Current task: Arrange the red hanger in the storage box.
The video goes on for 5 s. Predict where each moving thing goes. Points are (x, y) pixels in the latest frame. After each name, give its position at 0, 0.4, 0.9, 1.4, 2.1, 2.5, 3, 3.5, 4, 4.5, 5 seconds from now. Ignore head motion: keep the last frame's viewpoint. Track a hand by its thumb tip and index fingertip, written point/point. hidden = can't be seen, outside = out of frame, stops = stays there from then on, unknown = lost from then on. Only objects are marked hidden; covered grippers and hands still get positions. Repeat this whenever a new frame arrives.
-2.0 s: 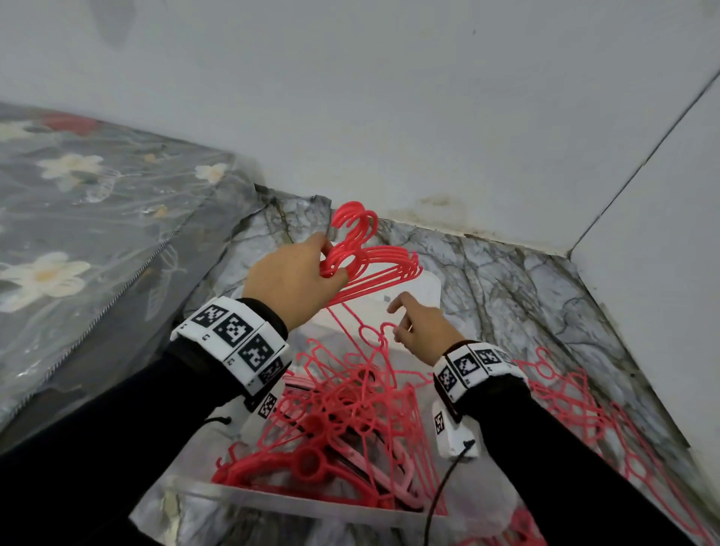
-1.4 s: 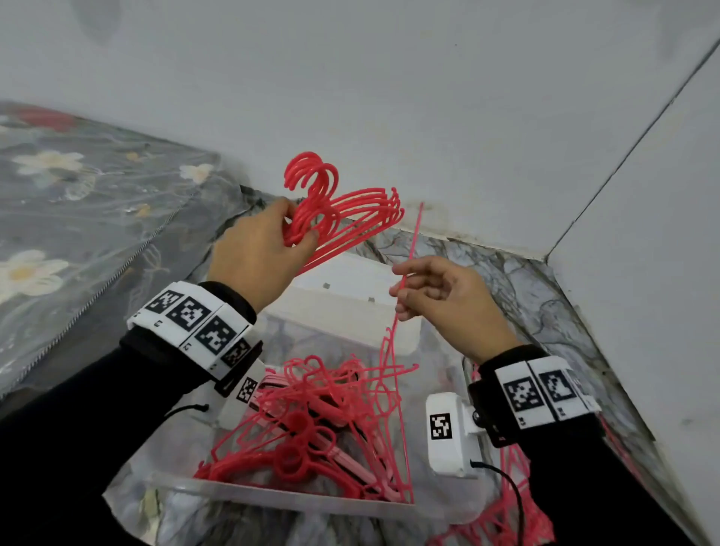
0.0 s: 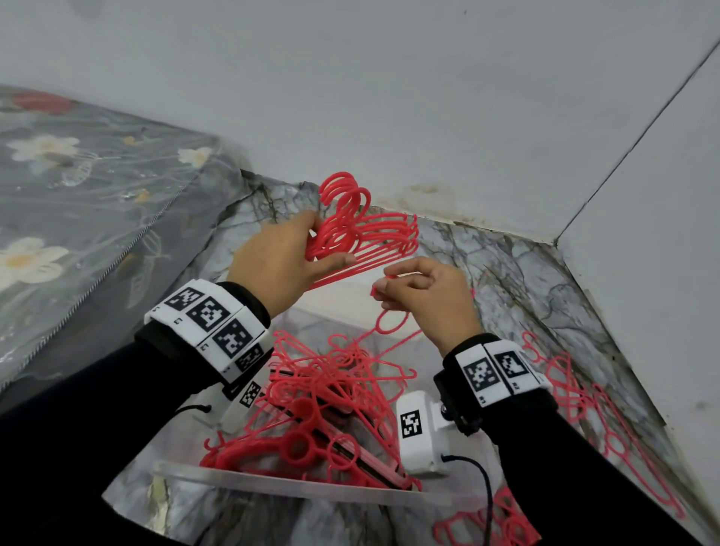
bunch of red hangers: (351, 236) (366, 294) (362, 266) (361, 264) (360, 259) (346, 253) (363, 291) (357, 264) (313, 228) (352, 277) (343, 263)
thin red hanger: (389, 326) (380, 299) hidden hidden hidden hidden hidden hidden hidden hidden hidden
thin red hanger: hidden hidden hidden hidden (325, 376) (343, 345) (363, 316) (331, 324) (373, 301) (361, 288) hidden
left hand: (358, 256)/(323, 243) (370, 301)/(341, 283) (353, 264)/(327, 263) (356, 264)/(327, 262) (355, 260)/(326, 257) (353, 247)/(315, 255) (364, 281)/(340, 282) (362, 265)/(334, 270) (326, 231)/(288, 235) (357, 284)/(324, 275) (338, 264)/(314, 258)
right hand: (379, 283)/(387, 276) (393, 253)/(400, 251) (373, 334)/(372, 341) (308, 401)/(303, 395) (341, 363)/(333, 362) (391, 313)/(397, 305) (418, 281)/(424, 271) (337, 304)/(346, 307) (391, 295)/(390, 297) (371, 271)/(369, 270) (375, 374)/(381, 365)

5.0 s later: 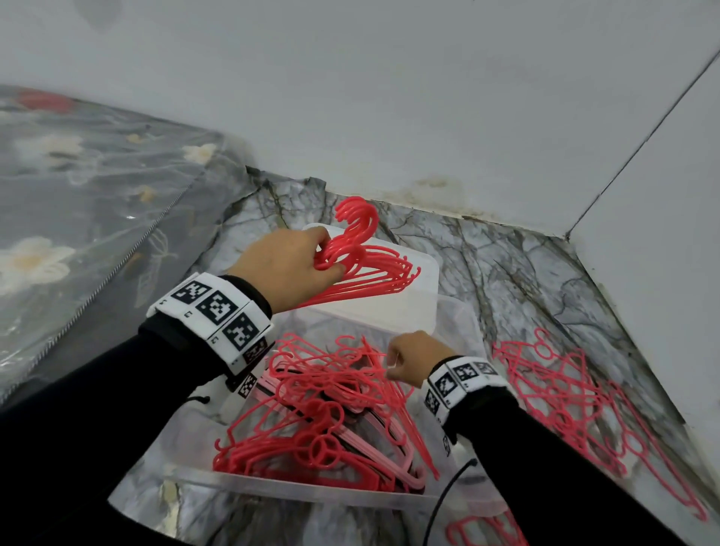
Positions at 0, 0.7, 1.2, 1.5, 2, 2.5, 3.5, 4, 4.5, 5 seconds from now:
bunch of red hangers: (353, 261) (356, 255) (352, 231) (354, 227) (340, 201) (350, 214) (375, 276) (368, 268) (363, 263) (364, 280)
thin red hanger: (377, 377) (396, 358) (447, 294) (441, 286) (450, 286) (437, 317) (392, 286) (389, 275) (381, 268) (382, 288)
thin red hanger: hidden hidden (384, 333) (427, 364) (407, 353) (414, 386) (404, 360) (388, 340) (422, 333) (437, 335)
left hand: (348, 262)/(323, 256) (350, 259)/(325, 255) (348, 243)/(320, 237) (356, 241)/(321, 228) (346, 205)/(310, 202) (351, 220)/(315, 213) (382, 305)/(347, 273) (370, 278)/(344, 270) (370, 271)/(334, 262) (367, 284)/(333, 272)
right hand: (386, 374)/(392, 365) (410, 315)/(411, 317) (463, 226)/(454, 236) (463, 233)/(450, 238) (486, 218)/(465, 224) (443, 241)/(428, 249) (423, 243)/(412, 247) (379, 302)/(393, 297) (415, 277)/(409, 276) (412, 284)/(400, 281)

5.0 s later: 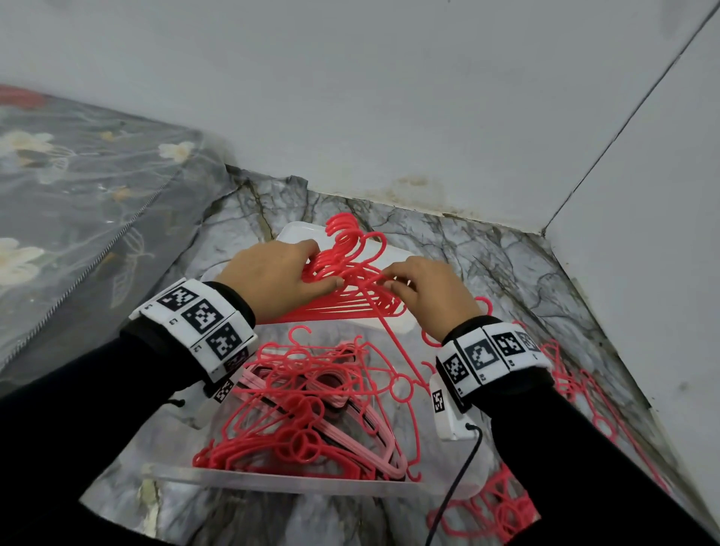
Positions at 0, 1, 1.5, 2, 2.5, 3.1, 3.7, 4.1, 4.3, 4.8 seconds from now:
bunch of red hangers: (340, 275) (342, 273) (323, 260) (325, 261) (347, 279) (337, 244) (331, 242) (303, 231) (304, 234) (325, 252)
thin red hanger: (412, 326) (376, 345) (378, 307) (381, 319) (354, 313) (343, 259) (363, 246) (424, 251) (431, 261) (366, 281)
left hand: (343, 278)/(310, 268) (338, 291)/(311, 257) (317, 255)/(293, 254) (339, 287)/(296, 258) (341, 286)/(307, 270) (337, 250)/(304, 247) (344, 249)/(305, 244) (318, 258)/(269, 231) (320, 259)/(272, 238) (339, 276)/(300, 250)
right hand: (387, 277)/(376, 276) (347, 319)/(330, 322) (377, 265)/(378, 258) (407, 258)/(397, 253) (404, 244)/(397, 238) (341, 296)/(342, 298) (372, 282)/(375, 281) (454, 261)/(448, 257) (459, 265)/(453, 261) (399, 275)/(394, 272)

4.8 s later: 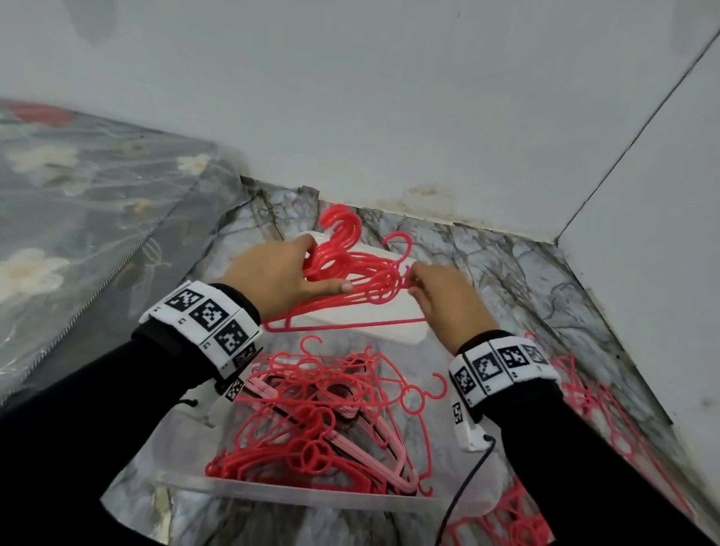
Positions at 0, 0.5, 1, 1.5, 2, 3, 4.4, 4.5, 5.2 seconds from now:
bunch of red hangers: (338, 265) (342, 279) (337, 270) (332, 263) (323, 228) (346, 247) (341, 253) (337, 247) (364, 261)
thin red hanger: (378, 293) (353, 293) hidden hidden hidden hidden hidden hidden hidden
thin red hanger: hidden hidden (311, 370) (307, 361) (346, 312) (381, 285) hidden hidden hidden
thin red hanger: hidden hidden hidden hidden (382, 387) (395, 361) (354, 327) (363, 324) (386, 293)
left hand: (351, 289)/(313, 263) (340, 291)/(315, 271) (332, 282)/(309, 267) (328, 276)/(306, 263) (323, 245)/(296, 229) (353, 241)/(314, 256) (343, 257)/(308, 256) (338, 253)/(301, 253) (371, 295)/(335, 264)
right hand: (410, 287)/(406, 284) (379, 294)/(386, 294) (350, 387)/(355, 370) (352, 375)/(348, 379) (384, 353)/(370, 327) (385, 271)/(391, 277) (396, 292)/(391, 289) (410, 281)/(406, 279) (440, 270)/(438, 268)

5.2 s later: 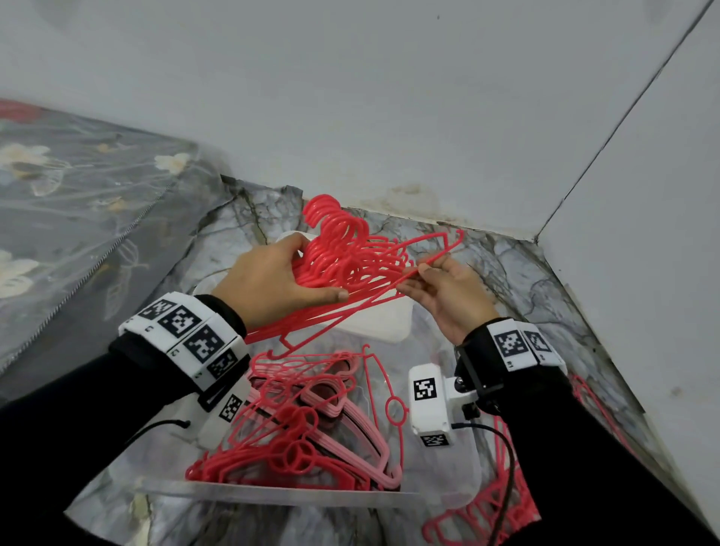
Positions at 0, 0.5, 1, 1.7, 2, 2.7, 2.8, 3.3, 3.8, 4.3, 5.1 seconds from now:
bunch of red hangers: (342, 259) (347, 279) (347, 295) (344, 290) (324, 254) (334, 260) (330, 253) (329, 252) (346, 283) (339, 274) (327, 251)
thin red hanger: (366, 290) (343, 308) hidden hidden hidden hidden hidden hidden hidden hidden hidden
thin red hanger: (394, 411) (394, 411) (394, 411) (394, 411) (394, 411) (383, 401) (386, 391) (368, 321) (361, 290) hidden hidden
left hand: (349, 292)/(314, 262) (343, 304)/(320, 279) (344, 319)/(334, 292) (310, 283)/(303, 283) (287, 259)/(282, 255) (330, 287)/(294, 263) (337, 279)/(292, 264) (332, 271)/(289, 263) (351, 313)/(317, 278) (308, 287)/(298, 271) (287, 263)/(280, 254)
right hand: (419, 267)/(417, 265) (388, 292)/(415, 238) (380, 293)/(365, 273) (375, 295)/(371, 270) (417, 340)/(429, 327) (403, 378)/(403, 374) (410, 358)/(409, 352) (379, 291)/(374, 292) (367, 252)/(366, 249) (387, 248)/(389, 241) (290, 377)/(286, 366)

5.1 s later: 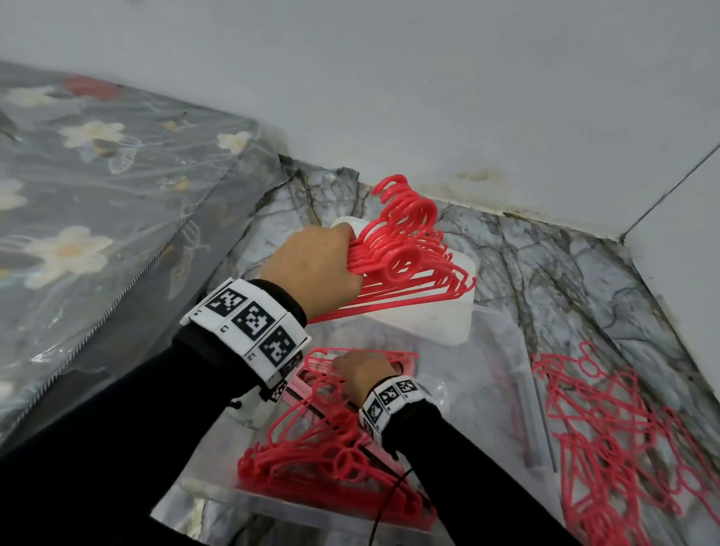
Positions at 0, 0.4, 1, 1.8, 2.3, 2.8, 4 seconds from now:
bunch of red hangers: (399, 254) (402, 249) (396, 224) (404, 227) (417, 264) (423, 288) (393, 267)
thin red hanger: (366, 362) (344, 356) (403, 350) (448, 388) (447, 338) (441, 316) hidden
left hand: (354, 265)/(347, 255) (361, 261)/(353, 250) (388, 254)/(352, 231) (403, 256)/(354, 236) (427, 304)/(371, 270) (398, 312)/(376, 282) (374, 282)/(353, 260)
right hand: (343, 378)/(339, 365) (366, 339)/(357, 330) (437, 315)/(424, 307) (487, 341)/(476, 338) (471, 283)/(468, 284) (478, 250)/(470, 246) (372, 381)/(373, 366)

